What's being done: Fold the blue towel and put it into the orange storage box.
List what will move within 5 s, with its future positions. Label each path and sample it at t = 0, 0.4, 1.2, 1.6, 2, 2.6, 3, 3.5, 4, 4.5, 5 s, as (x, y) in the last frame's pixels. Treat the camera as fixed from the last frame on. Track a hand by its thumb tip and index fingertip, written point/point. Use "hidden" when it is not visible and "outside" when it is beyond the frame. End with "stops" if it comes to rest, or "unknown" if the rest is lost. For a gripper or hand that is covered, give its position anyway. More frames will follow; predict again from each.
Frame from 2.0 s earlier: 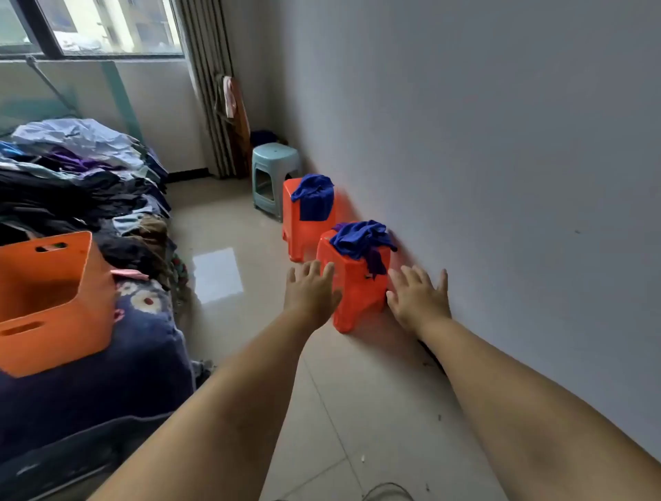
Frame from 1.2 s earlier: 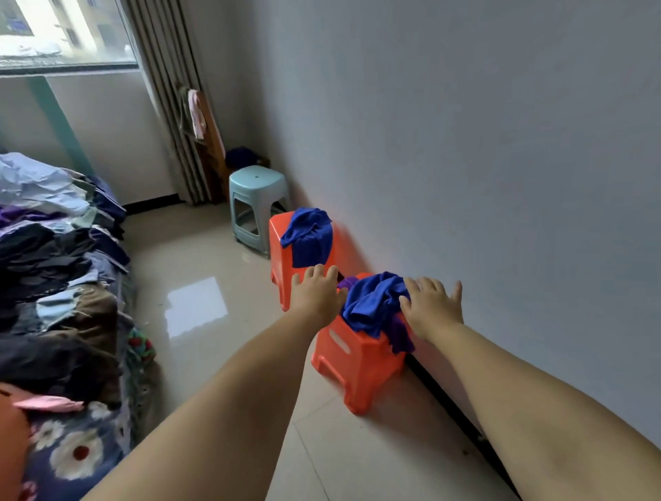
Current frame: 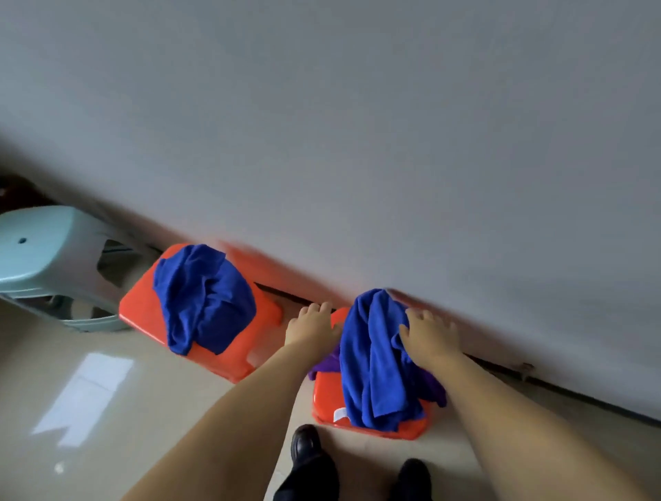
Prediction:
blue towel: (376, 358) (377, 354) (382, 338) (396, 294) (412, 286) (417, 336) (404, 291) (406, 262) (398, 236) (400, 261) (408, 247)
left hand: (337, 320)/(329, 306) (349, 343)/(343, 338) (349, 318)/(362, 324) (358, 246)/(396, 282) (371, 232)/(392, 247) (439, 205)/(460, 227) (401, 189)/(407, 201) (300, 138)/(308, 137) (275, 121)/(277, 128) (278, 144)/(275, 135) (284, 169)/(295, 169)
right hand: (403, 322)/(409, 313) (384, 343)/(395, 331) (430, 338)/(426, 335) (450, 293)/(438, 276) (444, 173)/(438, 187) (541, 290)/(518, 293) (468, 238)/(487, 258) (571, 217)/(558, 221) (630, 197)/(625, 179) (619, 235)/(609, 200) (601, 224)/(601, 223)

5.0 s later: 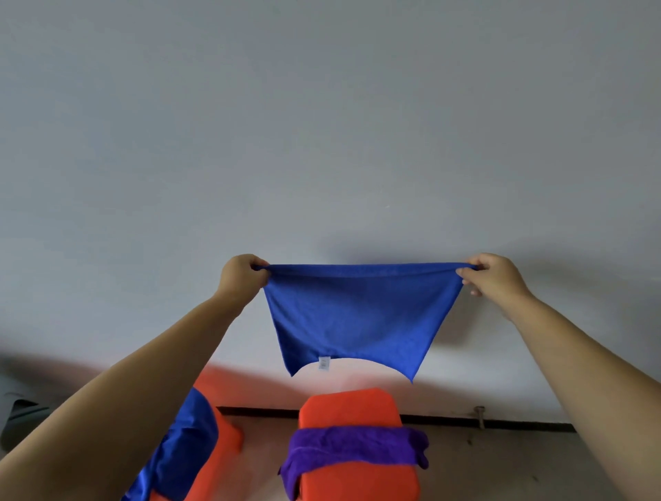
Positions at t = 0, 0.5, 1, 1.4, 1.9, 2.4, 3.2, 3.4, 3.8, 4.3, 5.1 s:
blue towel: (359, 313) (359, 312) (357, 338) (357, 440) (356, 444) (356, 449) (359, 424) (335, 426) (334, 433) (336, 435) (434, 344)
left hand: (261, 275)/(270, 273) (274, 262)/(276, 261) (267, 336)/(269, 336) (276, 462)/(278, 461) (292, 414)/(294, 413) (296, 452)/(294, 466) (307, 433)/(311, 429) (301, 434)/(313, 438) (302, 426)/(310, 439) (314, 427)/(314, 429) (407, 324)/(412, 330)
right hand: (459, 271)/(459, 271) (449, 254)/(450, 253) (444, 323)/(445, 322) (453, 450)/(450, 443) (414, 408)/(414, 407) (415, 440)/(418, 462) (388, 392)/(381, 383) (337, 414)/(333, 399) (326, 427)/(330, 417) (351, 422)/(350, 426) (470, 349)/(461, 335)

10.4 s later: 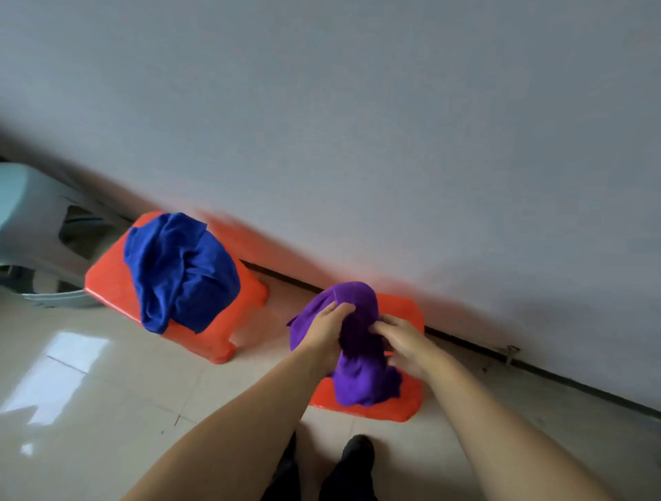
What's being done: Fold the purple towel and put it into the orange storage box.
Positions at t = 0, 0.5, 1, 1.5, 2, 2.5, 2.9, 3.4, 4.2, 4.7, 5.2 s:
purple towel: (351, 343) (392, 325) (409, 351) (455, 351) (459, 296) (463, 259) (468, 276) (459, 235) (430, 248) (412, 256) (369, 353)
left hand: (355, 310)/(361, 308) (393, 266)/(383, 298) (443, 254)/(421, 269) (509, 209)/(487, 243) (502, 82)/(522, 98) (361, 97)/(373, 93) (348, 154)/(354, 163) (298, 76)/(295, 70) (292, 114)/(288, 113) (293, 205)/(291, 208) (272, 343)/(270, 349)
right hand: (368, 330)/(363, 328) (406, 256)/(380, 263) (448, 272)/(422, 277) (532, 242)/(472, 252) (598, 268)/(596, 263) outside outside outside outside (575, 256)/(577, 258) (484, 403)/(486, 406)

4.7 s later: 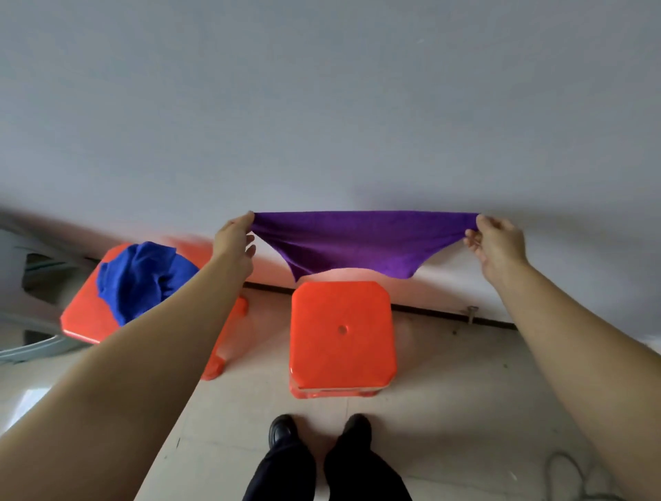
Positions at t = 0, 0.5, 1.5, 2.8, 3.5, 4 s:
purple towel: (359, 241) (341, 329) (344, 336) (323, 331) (352, 309) (449, 383)
left hand: (254, 216)/(253, 218) (257, 340)/(257, 344) (289, 324)/(290, 333) (306, 319)/(305, 325) (325, 290)/(327, 292) (434, 318)/(427, 320)
right hand: (479, 219)/(478, 220) (442, 351)/(442, 352) (396, 337)/(394, 351) (351, 317)/(361, 308) (373, 306)/(371, 297) (485, 391)/(502, 388)

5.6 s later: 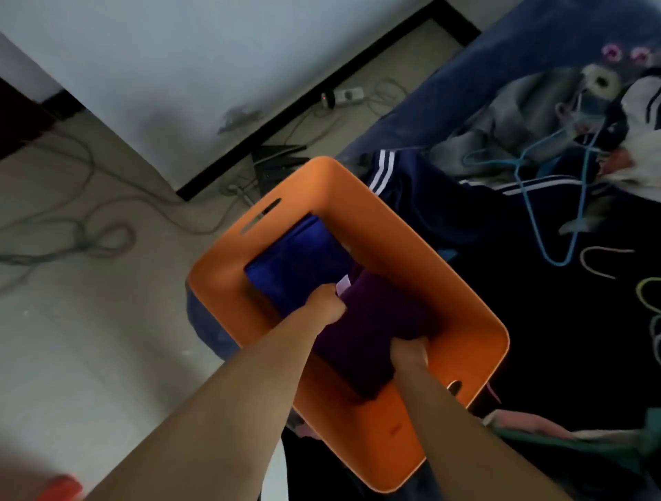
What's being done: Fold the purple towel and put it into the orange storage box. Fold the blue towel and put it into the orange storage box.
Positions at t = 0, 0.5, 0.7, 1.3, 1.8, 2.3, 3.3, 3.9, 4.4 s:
purple towel: (372, 331) (368, 332) (364, 342) hidden hidden hidden hidden hidden hidden
left hand: (344, 308)/(345, 298) (341, 300)/(343, 306) (316, 277)/(318, 275) outside unknown

